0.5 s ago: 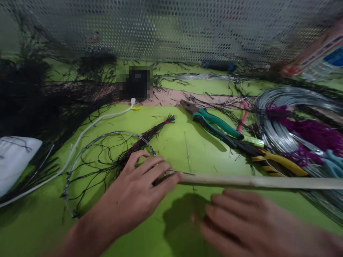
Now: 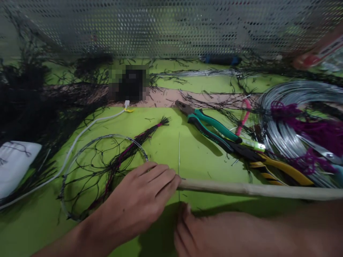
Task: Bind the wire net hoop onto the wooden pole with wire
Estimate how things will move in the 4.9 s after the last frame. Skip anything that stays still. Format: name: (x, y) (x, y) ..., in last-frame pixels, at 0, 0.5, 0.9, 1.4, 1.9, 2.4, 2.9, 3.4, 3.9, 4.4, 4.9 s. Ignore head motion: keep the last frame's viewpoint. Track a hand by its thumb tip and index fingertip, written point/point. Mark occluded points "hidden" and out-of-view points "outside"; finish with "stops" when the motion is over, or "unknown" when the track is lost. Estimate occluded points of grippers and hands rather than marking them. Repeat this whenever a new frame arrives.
wooden pole: (255, 191) (251, 186) (202, 180) (194, 179) (210, 181) (283, 189) (303, 197) (294, 199) (301, 197) (293, 200) (203, 194)
wire hoop with black net: (103, 171) (102, 169) (104, 165) (106, 169) (105, 169) (103, 170) (100, 172) (103, 174) (105, 176) (105, 178) (80, 192)
short thin binding wire: (179, 178) (176, 175) (175, 176) (172, 176) (181, 170) (181, 172) (180, 174) (179, 180) (186, 182) (180, 184) (186, 195)
left hand: (168, 188)/(178, 182) (175, 186)/(177, 184) (176, 150)/(167, 156) (184, 156)/(181, 163) (180, 168)/(186, 174) (180, 178)/(180, 185) (182, 176)/(180, 183) (185, 168)/(181, 163) (182, 186)/(185, 172) (178, 187)/(184, 173) (178, 204)/(191, 202)
right hand: (187, 245)/(179, 234) (191, 247)/(184, 229) (181, 232)/(186, 226) (183, 232)/(180, 221) (188, 182)/(186, 191) (185, 172)/(183, 176) (189, 190)/(185, 194) (186, 218)/(187, 212) (191, 183)/(189, 181) (186, 188)/(189, 185) (196, 197)/(213, 199)

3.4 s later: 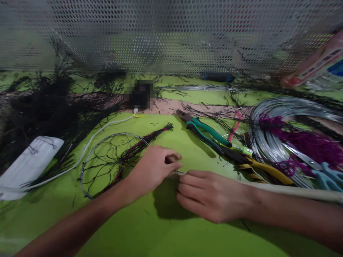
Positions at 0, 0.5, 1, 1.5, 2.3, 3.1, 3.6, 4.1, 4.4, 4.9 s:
wooden pole: (265, 188) (272, 187) (267, 190) (195, 183) (226, 187) (197, 178) (208, 174) (193, 174) (184, 175) (187, 175)
wire hoop with black net: (116, 163) (117, 165) (117, 168) (102, 172) (107, 170) (115, 159) (98, 155) (105, 156) (117, 161) (118, 158)
short thin binding wire: (177, 173) (183, 176) (178, 178) (182, 182) (178, 173) (177, 173) (185, 166) (179, 170) (176, 171) (176, 172)
left hand: (183, 164)/(180, 161) (179, 179)/(183, 169) (176, 180)/(182, 170) (175, 190)/(186, 190) (183, 187)/(184, 175) (172, 178)/(177, 161) (185, 172)/(193, 140) (184, 177)/(192, 154) (171, 174)/(176, 157) (165, 199)/(169, 192)
right hand: (181, 203)/(183, 200) (187, 177)/(186, 177) (183, 182)/(186, 180) (190, 186)/(204, 188) (183, 168)/(183, 160) (184, 164)/(180, 169) (195, 156)/(190, 163) (183, 161)/(180, 166) (182, 165)/(178, 168) (179, 164)/(178, 166)

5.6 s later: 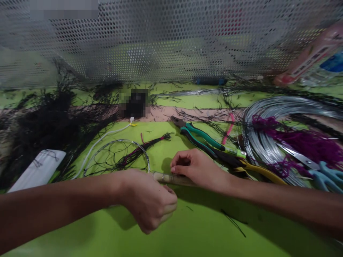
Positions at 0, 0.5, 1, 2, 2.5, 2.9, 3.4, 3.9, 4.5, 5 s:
wooden pole: (182, 180) (186, 181) (186, 184) (224, 193) (227, 196) (220, 196) (220, 203) (230, 205) (170, 182) (244, 207)
wire hoop with black net: (117, 160) (115, 165) (114, 169) (114, 174) (114, 174) (114, 177) (112, 180) stops
short thin binding wire: (170, 178) (173, 177) (173, 179) (173, 181) (176, 183) (172, 185) (173, 185) (174, 185) (175, 183) (173, 181)
left hand: (161, 215)/(151, 208) (170, 180)/(172, 184) (169, 180)/(173, 181) (173, 189)/(174, 174) (169, 185)/(175, 186) (175, 190)/(174, 189) (174, 189)/(168, 193) (176, 190)/(177, 172) (177, 193)/(175, 166) (178, 193)/(177, 165)
right hand: (174, 170)/(172, 172) (176, 170)/(171, 172) (179, 179)/(173, 183) (175, 181)/(175, 184) (181, 186)/(180, 188) (173, 183)/(175, 191) (173, 182)/(177, 186) (175, 184)/(179, 188) (178, 184)/(181, 186) (179, 180)/(177, 182)

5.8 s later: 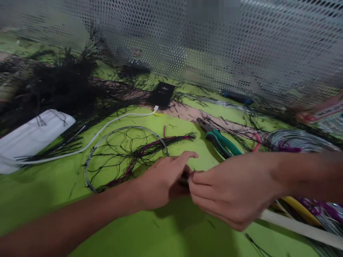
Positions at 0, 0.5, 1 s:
wooden pole: (271, 217) (187, 178) (301, 239)
short thin binding wire: (189, 179) (193, 181) (197, 183)
left hand: (193, 191)/(201, 158) (196, 192)/(200, 168) (198, 195)/(199, 172)
right hand: (207, 207)/(206, 198) (205, 191)/(205, 197) (207, 176)/(215, 188)

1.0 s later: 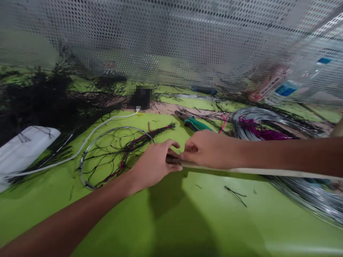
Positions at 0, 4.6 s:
green-handled pliers: (195, 124) (215, 110)
wooden pole: (249, 171) (242, 171)
left hand: (183, 169)/(182, 152) (187, 146)/(182, 124)
right hand: (187, 151)/(195, 160) (223, 86)/(198, 98)

